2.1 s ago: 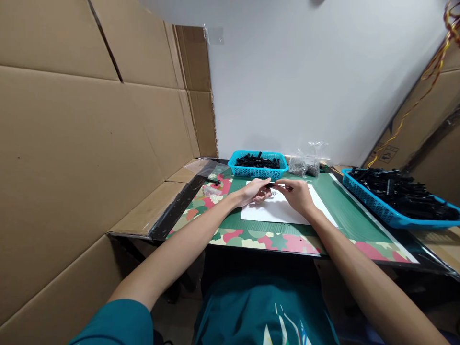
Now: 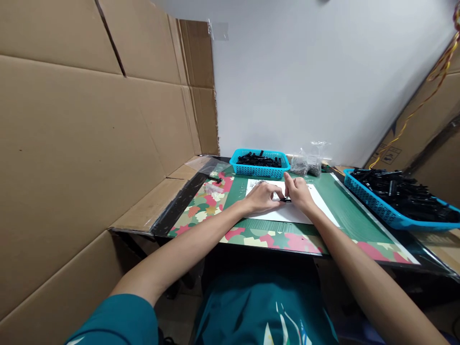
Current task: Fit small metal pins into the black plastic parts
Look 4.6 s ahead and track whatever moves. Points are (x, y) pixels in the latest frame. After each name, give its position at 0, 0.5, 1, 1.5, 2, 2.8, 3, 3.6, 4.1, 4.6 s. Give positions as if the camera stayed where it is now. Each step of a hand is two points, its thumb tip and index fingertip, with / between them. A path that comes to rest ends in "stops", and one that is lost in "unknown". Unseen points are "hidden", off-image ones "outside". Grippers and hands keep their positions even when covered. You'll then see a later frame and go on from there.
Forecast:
black plastic part: (285, 199) (282, 198) (263, 179) (249, 170) (279, 187) (325, 171) (341, 166) (350, 168) (359, 169) hidden
left hand: (284, 204)/(283, 201) (285, 202)/(282, 201) (277, 180)/(269, 180) (263, 167)/(258, 167) (271, 189)/(273, 185) (270, 181)/(273, 178) (269, 185)/(274, 186) (272, 190)/(276, 190) (269, 188)/(274, 190) (257, 173)/(262, 173)
right hand: (283, 171)/(286, 196) (281, 172)/(286, 195) (296, 170)/(289, 192) (288, 174)/(282, 188) (290, 173)/(289, 192) (299, 164)/(298, 180) (347, 163)/(351, 170) unknown

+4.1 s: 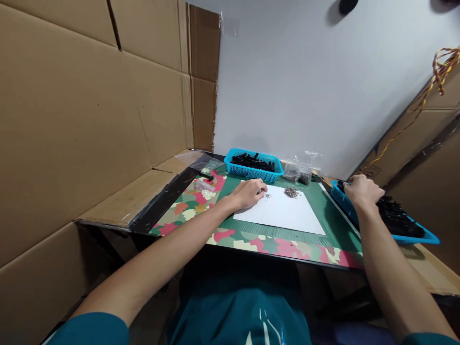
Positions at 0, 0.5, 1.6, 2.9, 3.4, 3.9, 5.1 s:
black plastic part: hidden hidden hidden hidden hidden (259, 148) (273, 180)
left hand: (263, 192)/(267, 195) (252, 175)/(257, 176) (251, 167)/(248, 163) unknown
right hand: (345, 185)/(348, 183) (266, 194)/(268, 198) (261, 199)/(262, 198) (267, 200)/(266, 201) (265, 201)/(265, 201) (268, 201)/(267, 204) (276, 181)/(275, 185)

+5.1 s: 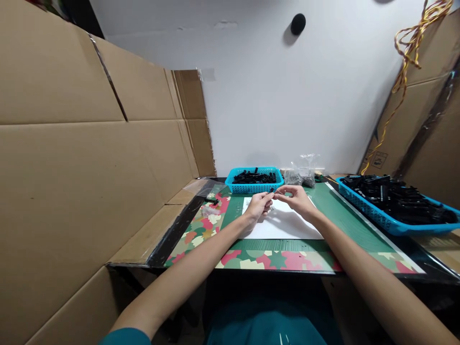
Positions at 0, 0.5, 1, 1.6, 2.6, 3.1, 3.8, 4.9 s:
black plastic part: (271, 192) (267, 191) (266, 192) (266, 191) (270, 191) (271, 191) (273, 195) (270, 202)
left hand: (277, 191)/(272, 199) (277, 191)/(265, 198) (276, 192)/(265, 198) (276, 192)/(268, 198) (274, 192)/(276, 190) (274, 193)/(278, 191) (274, 196)/(278, 193) (277, 197)/(279, 199)
right hand: (273, 193)/(275, 196) (272, 198)/(274, 198) (273, 197)/(271, 199) (271, 194)/(273, 198) (274, 198)/(273, 201) (275, 200)/(271, 203) (276, 203)/(273, 207) (277, 201)/(271, 198)

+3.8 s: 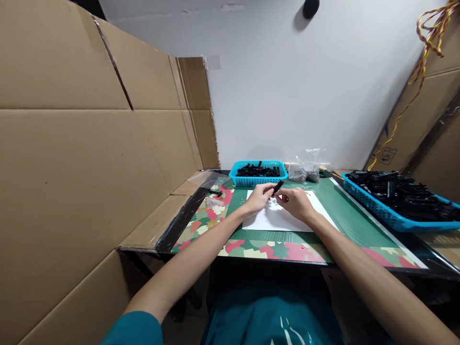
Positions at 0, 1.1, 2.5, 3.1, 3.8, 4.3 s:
black plastic part: (277, 189) (273, 195) (288, 208) (285, 207) (284, 205) (280, 189)
left hand: (278, 189)/(282, 187) (281, 190)/(283, 193) (282, 208)/(284, 206) (283, 209)/(285, 207) (283, 208)/(285, 208) (278, 191)/(275, 190)
right hand: (279, 197)/(276, 200) (280, 194)/(275, 192) (287, 178)/(284, 200) (278, 184)/(286, 201) (279, 183)/(285, 202) (316, 166)/(311, 186)

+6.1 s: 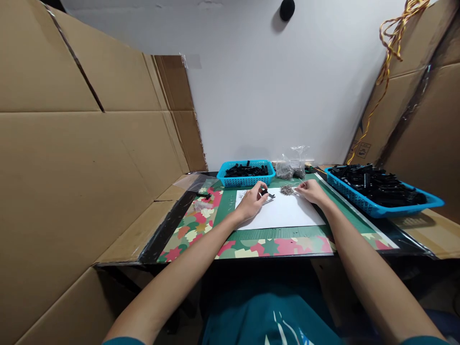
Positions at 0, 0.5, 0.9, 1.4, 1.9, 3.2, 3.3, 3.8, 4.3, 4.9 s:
left hand: (268, 194)/(267, 191) (269, 196)/(269, 192) (270, 196)/(269, 193) (270, 197)/(273, 194) (270, 196)/(273, 194) (270, 198)/(272, 196) stops
right hand: (294, 189)/(299, 192) (296, 193)/(299, 194) (295, 195)/(299, 193) (289, 185)/(295, 190) (282, 184)/(285, 188) (294, 195)/(297, 194) (294, 194)/(297, 196) (295, 196)/(297, 198) (287, 197)/(291, 200) (281, 199)/(284, 202)

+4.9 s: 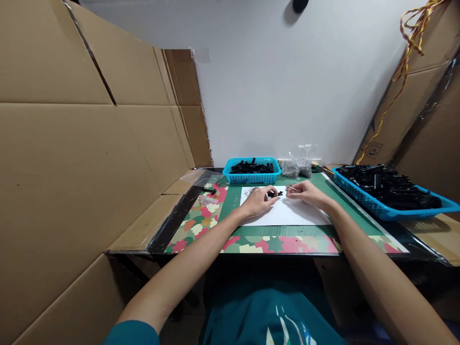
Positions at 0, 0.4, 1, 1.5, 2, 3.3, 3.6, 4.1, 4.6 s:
left hand: (278, 198)/(279, 196) (276, 197)/(279, 198) (279, 191)/(275, 195) (278, 188)/(275, 193) (278, 191)/(276, 195) (282, 202)/(285, 198) (282, 202)/(286, 200) (285, 201)/(282, 209) (286, 201)/(281, 209)
right hand: (286, 196)/(289, 199) (278, 194)/(280, 198) (276, 189)/(276, 192) (275, 188)/(276, 192) (276, 190)/(278, 193) (287, 196)/(288, 198) stops

